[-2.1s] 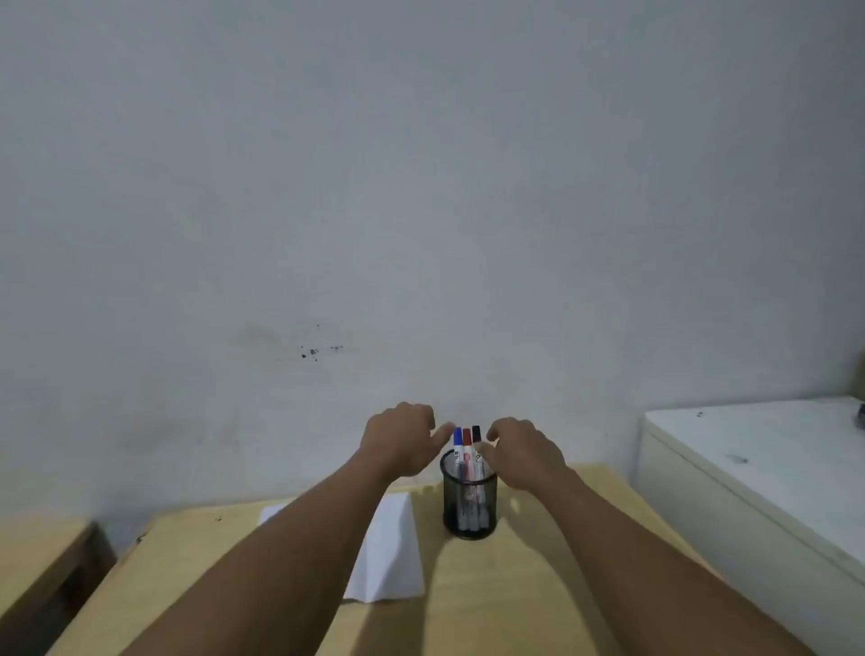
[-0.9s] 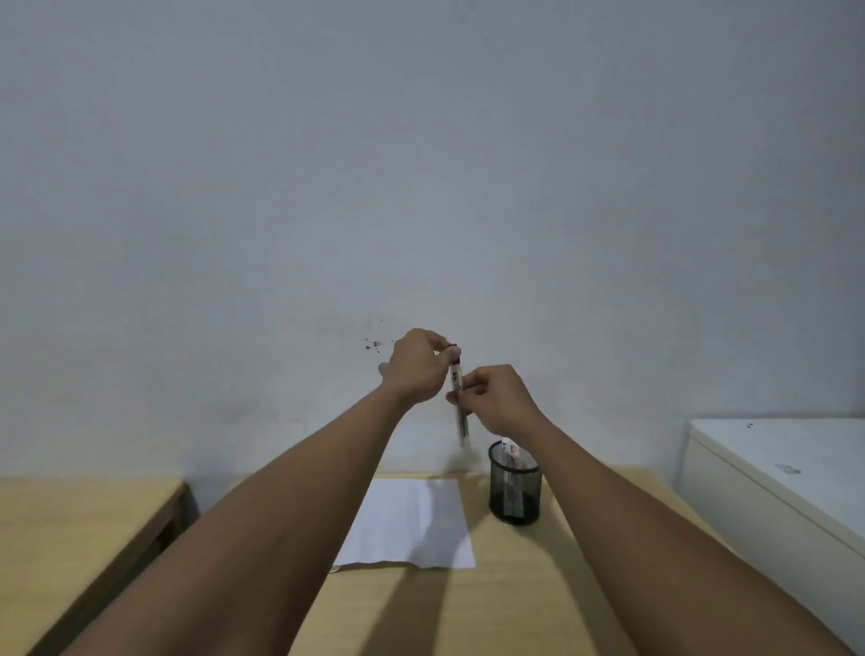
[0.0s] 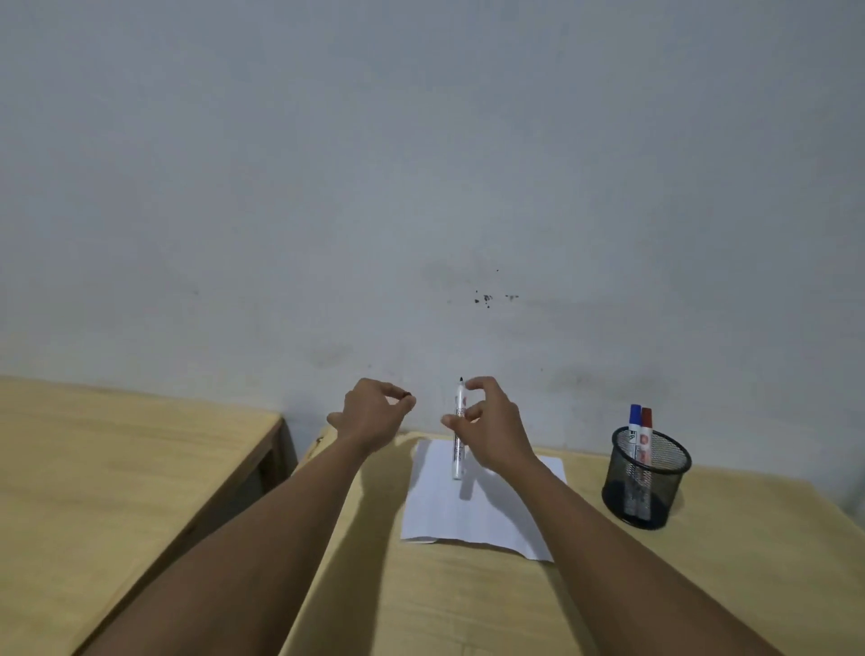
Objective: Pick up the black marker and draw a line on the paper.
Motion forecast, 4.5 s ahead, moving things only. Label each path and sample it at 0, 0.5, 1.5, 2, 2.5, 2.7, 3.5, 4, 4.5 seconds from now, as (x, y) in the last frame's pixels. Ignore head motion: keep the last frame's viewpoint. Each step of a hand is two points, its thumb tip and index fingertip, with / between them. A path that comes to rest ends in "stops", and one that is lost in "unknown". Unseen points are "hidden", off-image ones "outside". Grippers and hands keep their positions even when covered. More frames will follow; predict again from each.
black marker: (459, 430) (440, 412) (453, 414) (452, 414) (449, 415) (448, 416) (484, 389) (565, 372) (724, 349)
black marker cap: (408, 396) (394, 452) (394, 457) (394, 457) (394, 457) (394, 457) (394, 457) (469, 395) (537, 347)
left hand: (412, 392)/(409, 398) (401, 452)/(392, 452) (445, 532)/(432, 474) (445, 530)/(433, 473) (444, 527)/(432, 473) (442, 524)/(432, 471) (413, 450)/(400, 435) (467, 396)/(463, 389) (536, 344)/(530, 342)
right hand: (444, 417)/(459, 393) (451, 418)/(441, 394) (429, 423)/(433, 437) (429, 423)/(433, 438) (429, 425)/(436, 441) (429, 427)/(436, 442) (462, 394)/(462, 405) (517, 364)/(509, 382) (597, 317)/(580, 339)

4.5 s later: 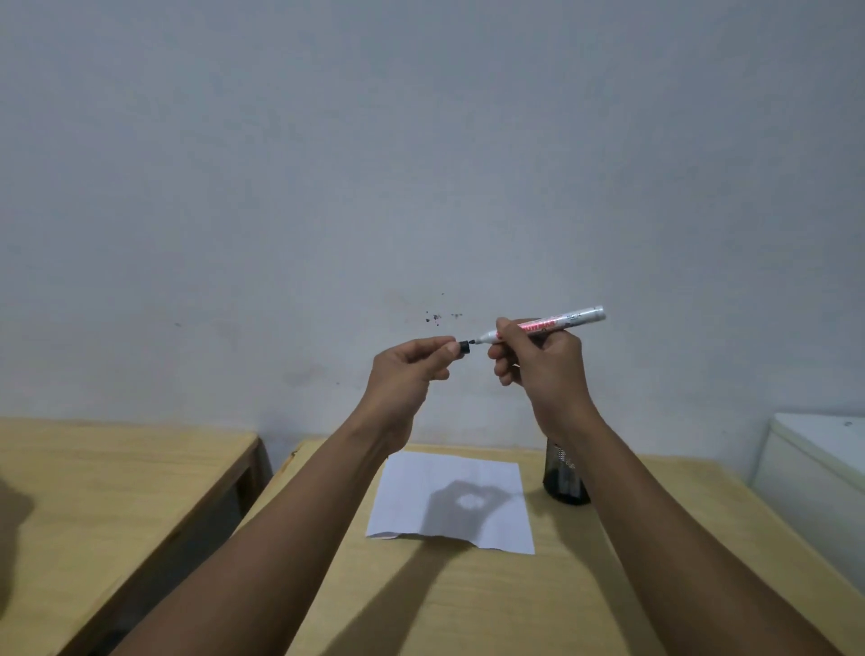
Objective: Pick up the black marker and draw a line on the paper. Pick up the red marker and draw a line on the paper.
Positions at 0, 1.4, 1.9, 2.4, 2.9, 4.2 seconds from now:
black marker: (542, 326) (591, 427) (575, 439) stops
red marker: (573, 449) (573, 449) (573, 437) (560, 319) (491, 334) (449, 414)
black marker cap: (462, 348) (588, 395) (576, 410) stops
red marker cap: hidden hidden (571, 400) (512, 307) (438, 324) hidden
left hand: (457, 343)/(456, 343) (571, 395)/(568, 405) (577, 386)/(571, 400) (506, 295)/(514, 310) (431, 313)/(444, 323) (369, 453)/(357, 444)
right hand: (501, 321)/(491, 338) (585, 403)/(585, 386) (595, 391)/(589, 383) (565, 327)/(567, 324) (467, 327)/(467, 324) (425, 419)/(431, 414)

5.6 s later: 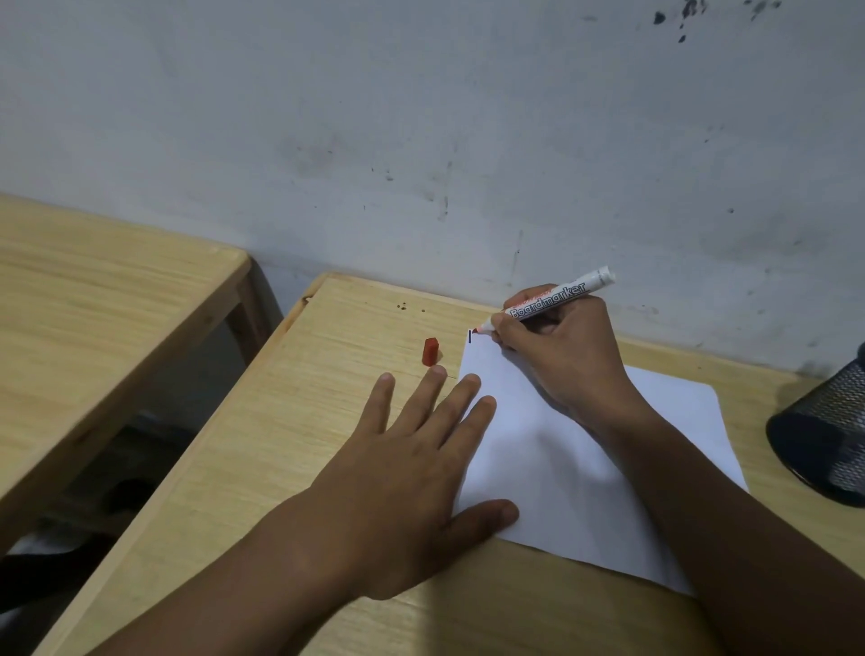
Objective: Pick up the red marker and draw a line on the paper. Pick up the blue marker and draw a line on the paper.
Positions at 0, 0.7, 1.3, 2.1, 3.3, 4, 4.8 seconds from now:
red marker: (546, 300) (558, 301) (692, 257) hidden outside outside outside
red marker cap: (430, 352) (430, 352) (523, 317) outside outside outside outside
left hand: (517, 501)/(499, 389) (515, 499)/(499, 389) (473, 367)/(452, 322) unknown
right hand: (493, 319)/(503, 321) (506, 320)/(512, 319) (611, 264)/(627, 254) unknown

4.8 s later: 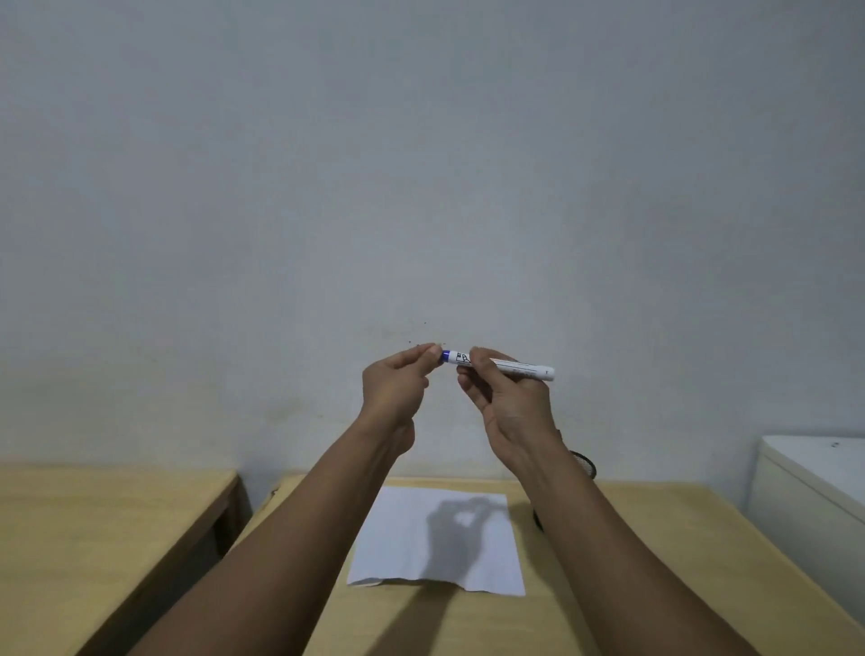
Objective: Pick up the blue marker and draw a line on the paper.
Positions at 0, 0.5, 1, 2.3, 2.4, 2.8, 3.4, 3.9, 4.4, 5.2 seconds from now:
blue marker: (497, 365) (475, 397) (451, 439) (409, 463) (410, 462) (411, 463) (416, 459) (448, 439) (483, 412) (532, 375)
blue marker cap: (443, 356) (377, 406) (337, 490) (341, 505) (341, 505) (341, 505) (341, 505) (364, 469) (393, 424) (467, 375)
left hand: (440, 347)/(439, 347) (377, 392)/(376, 392) (337, 487)/(340, 484) (393, 556)/(388, 502) (392, 554)/(388, 501) (393, 553)/(387, 500) (391, 552)/(387, 508) (360, 493)/(355, 481) (387, 424)/(391, 420) (467, 379)/(469, 372)
right hand: (472, 355)/(472, 355) (449, 390)/(449, 387) (426, 445)/(431, 437) (380, 465)/(384, 481) (380, 464)/(385, 480) (380, 466)/(387, 483) (387, 459)/(391, 472) (418, 436)/(420, 446) (450, 397)/(448, 420) (496, 353)/(487, 378)

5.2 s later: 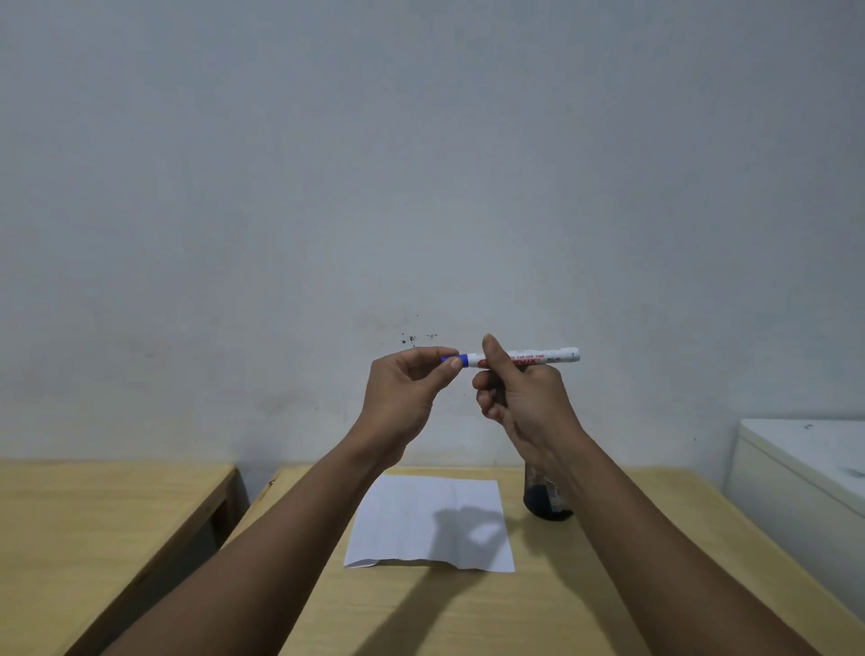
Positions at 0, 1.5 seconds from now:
blue marker: (518, 357) (559, 453)
blue marker cap: (457, 360) (555, 415)
left hand: (457, 362)/(459, 357) (546, 420)/(546, 419)
right hand: (484, 338)/(475, 362) (555, 415)/(551, 411)

